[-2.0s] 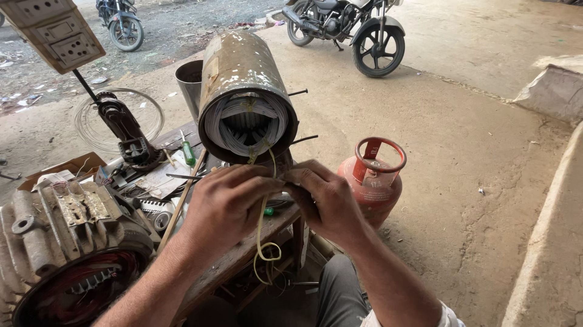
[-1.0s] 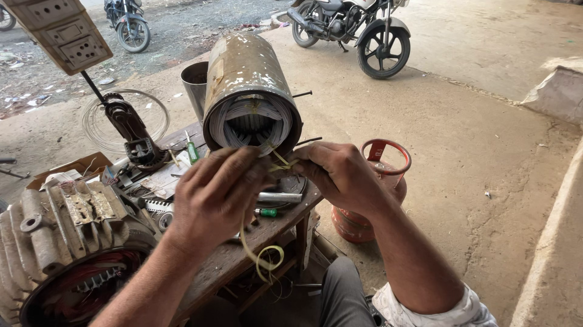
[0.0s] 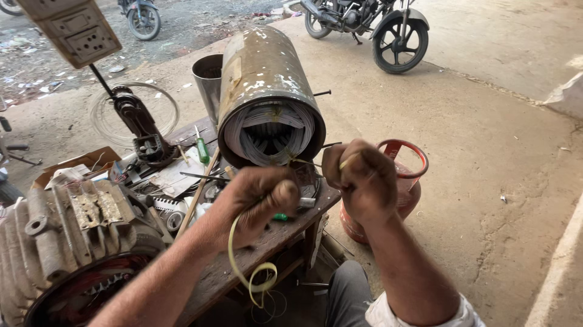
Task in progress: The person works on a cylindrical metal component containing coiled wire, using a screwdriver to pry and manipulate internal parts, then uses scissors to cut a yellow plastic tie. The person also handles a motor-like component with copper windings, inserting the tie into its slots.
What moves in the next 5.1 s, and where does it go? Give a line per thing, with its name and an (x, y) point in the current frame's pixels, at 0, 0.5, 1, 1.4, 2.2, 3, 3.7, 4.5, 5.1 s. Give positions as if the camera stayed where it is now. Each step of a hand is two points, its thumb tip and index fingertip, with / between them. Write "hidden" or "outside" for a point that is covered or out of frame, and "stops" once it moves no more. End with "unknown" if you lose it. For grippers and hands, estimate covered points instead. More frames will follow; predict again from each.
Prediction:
yellow plastic tie strip: (233, 254) (265, 240) (282, 262) (278, 227) (278, 227) (278, 227) (278, 227) (278, 227) (287, 252)
large metal scissors: hidden hidden hidden hidden (319, 172) (344, 233) (311, 316) (311, 293) (340, 287)
left hand: (304, 203)/(300, 214) (299, 195)/(285, 192) (292, 212)/(282, 200) (238, 312)/(247, 267) (277, 326)/(282, 296) (314, 315)/(305, 279) (307, 310)/(308, 302) (291, 264)/(286, 244) (299, 174)/(294, 156)
right hand: (357, 157)/(350, 179) (323, 162)/(344, 170) (369, 163)/(357, 167) (317, 177)/(326, 165) (321, 159)/(322, 166) (326, 275)/(324, 267) (336, 273)/(330, 258) outside (336, 325)/(327, 318)

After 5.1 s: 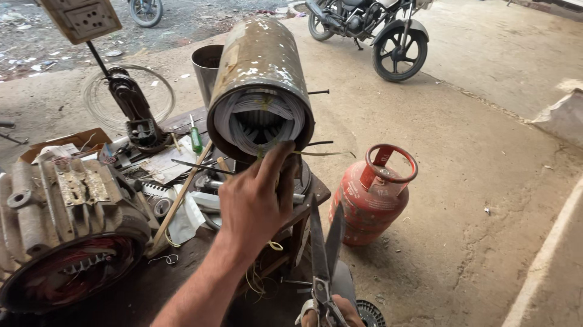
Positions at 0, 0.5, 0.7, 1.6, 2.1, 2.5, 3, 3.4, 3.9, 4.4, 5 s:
cylindrical metal stator with white windings: (260, 89) (260, 89) (260, 89) (260, 89) (260, 89) (260, 89) (260, 89) (260, 89) (260, 89) (260, 89) (280, 95)
yellow plastic tie strip: (273, 243) (271, 243) (274, 240) (236, 242) (223, 251) (204, 273) (227, 271) (230, 285) (215, 276) (280, 195) (240, 224)
large metal scissors: (322, 282) (325, 280) (325, 273) (298, 224) (291, 248) (300, 240) (264, 184) (243, 182) (226, 176) stops
green-handled hooked screwdriver: (264, 209) (264, 209) (264, 209) (264, 209) (264, 209) (264, 209) (264, 209) hidden hidden hidden (378, 200)
left hand: (290, 165)/(286, 147) (297, 170)/(302, 153) (293, 176)/(295, 162) (242, 201)/(251, 191) (219, 214)/(219, 200) (181, 226)/(183, 217) (182, 246)/(196, 238) (183, 262)/(202, 255) (189, 233)/(183, 212) (268, 183)/(251, 158) (267, 114)/(287, 71)
right hand: (315, 319)/(308, 312) (329, 318)/(316, 303) (332, 314)/(314, 297) (338, 259)/(305, 271) (304, 296)/(302, 294) (301, 270)/(316, 263) (274, 197)/(278, 192) (253, 197)/(248, 189) (258, 217)/(244, 201) (263, 220)/(256, 199) (373, 195)/(394, 182)

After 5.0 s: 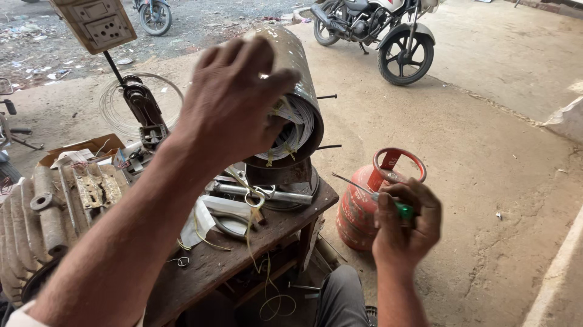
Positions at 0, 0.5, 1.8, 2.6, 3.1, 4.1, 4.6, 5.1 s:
cylindrical metal stator with white windings: (290, 100) (285, 106) (268, 98) (259, 99) (261, 98) (258, 96) stops
yellow plastic tie strip: (250, 227) (295, 115) (269, 111) (266, 113) (269, 114) (272, 115) stops
green-handled hooked screwdriver: (387, 203) (384, 205) (303, 213) (318, 178) (306, 206) (346, 179) (338, 187) (370, 167)
left hand: (278, 119)/(297, 76) (278, 114)/(312, 94) (262, 134)/(238, 82) (267, 134)/(240, 80) (268, 135)/(242, 81) (270, 136)/(244, 80) stops
right hand: (382, 198)/(403, 184) (386, 209)/(395, 189) (297, 206)/(302, 197) (315, 179)/(324, 166) (306, 219)/(313, 214) (341, 182)/(350, 164) (334, 188)/(332, 172) (362, 172)/(358, 156)

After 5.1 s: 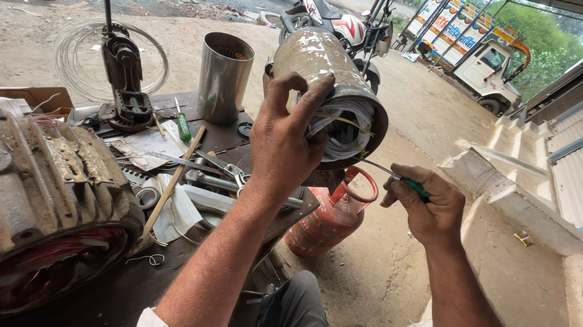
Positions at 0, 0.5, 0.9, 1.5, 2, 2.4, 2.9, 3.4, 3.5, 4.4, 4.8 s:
cylindrical metal stator with white windings: (330, 96) (331, 94) (325, 95) (354, 150) stops
yellow plastic tie strip: (339, 119) (343, 120) (336, 119) (308, 123) (303, 217) (289, 242) (297, 249) (285, 263) (288, 266) (288, 261) (299, 267)
green-handled hooked screwdriver: (405, 183) (410, 180) (348, 185) (349, 190) (359, 202) stops
left hand: (319, 139)/(329, 79) (322, 139)/(335, 79) (315, 140)/(326, 79) (306, 135)/(282, 86) (304, 210)/(308, 207) (268, 192)/(306, 198) (269, 235)/(286, 252) (266, 250)/(281, 273) (267, 252)/(281, 276) (288, 281)/(278, 262) (296, 285)/(289, 255)
right hand: (394, 186)/(392, 171) (398, 183)/(397, 172) (351, 195)/(353, 187) (340, 201)/(340, 182) (348, 250)/(367, 237) (297, 273)/(286, 263) (340, 263)/(326, 258) (341, 247)/(330, 262) (342, 246)/(331, 262) (299, 263)/(293, 266) (306, 269)/(306, 261)

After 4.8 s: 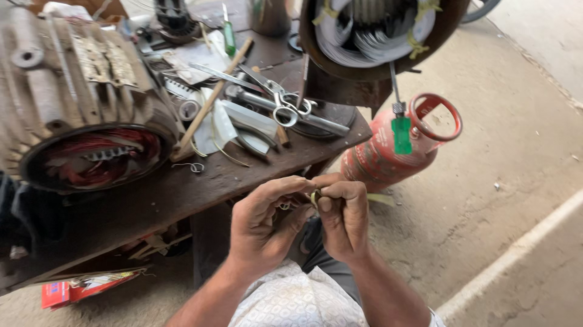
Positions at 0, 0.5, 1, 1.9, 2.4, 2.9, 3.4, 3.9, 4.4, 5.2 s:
cylindrical metal stator with white windings: (381, 32) (381, 32) (381, 32) outside outside outside outside outside outside outside
yellow plastic tie strip: (316, 197) (314, 191) (312, 197) (548, 140) (529, 118) (520, 110) (504, 113) (503, 128) (511, 111) (404, 77)
left hand: (310, 214)/(304, 182) (307, 215)/(295, 175) (294, 199)/(279, 166) (357, 141)/(314, 38) (337, 129)/(305, 63) (321, 154)/(312, 94) (359, 141)/(363, 100) (390, 123)/(388, 62) (395, 127)/(377, 21) (370, 114)/(397, 29)
right hand: (325, 200)/(327, 192) (323, 207)/(326, 195) (317, 205)/(323, 196) (432, 77)/(443, 86) (405, 59)/(424, 63) (402, 52)/(418, 57) (401, 59)/(412, 56) (409, 65)/(411, 50) (417, 58)/(416, 59) (420, 93)/(416, 77)

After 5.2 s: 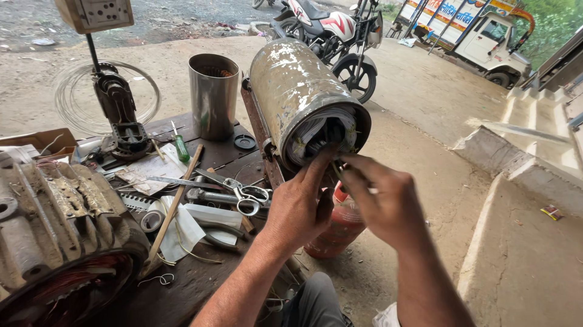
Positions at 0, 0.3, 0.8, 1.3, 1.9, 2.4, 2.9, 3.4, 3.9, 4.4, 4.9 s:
yellow plastic tie strip: (339, 168) (352, 206) (345, 202) (344, 201) (335, 168) (318, 178) (313, 190) (322, 200) (307, 209) (297, 212) (304, 190)
green-handled hooked screwdriver: hidden (350, 197) (346, 202) (368, 210) (363, 199) (381, 210) (384, 190) (389, 200) (397, 196) (404, 194) (421, 261)
left hand: (323, 196)/(327, 142) (325, 193)/(322, 138) (330, 190)/(315, 135) (317, 194)/(321, 142) (329, 191)/(317, 147) (340, 158)/(332, 153) (333, 164)/(331, 148) (339, 181)/(333, 153) (324, 171)/(328, 145) (313, 171)/(325, 141) (315, 170)/(328, 143)
right hand: (352, 176)/(346, 166) (346, 189)/(351, 160) (329, 191)/(337, 183) (330, 191)/(344, 189) (320, 201)/(338, 192) (355, 212)/(362, 197) (352, 165)/(353, 169) (356, 174)/(355, 173) (366, 165)/(358, 162) (408, 156)/(383, 157) (407, 253)/(378, 233)

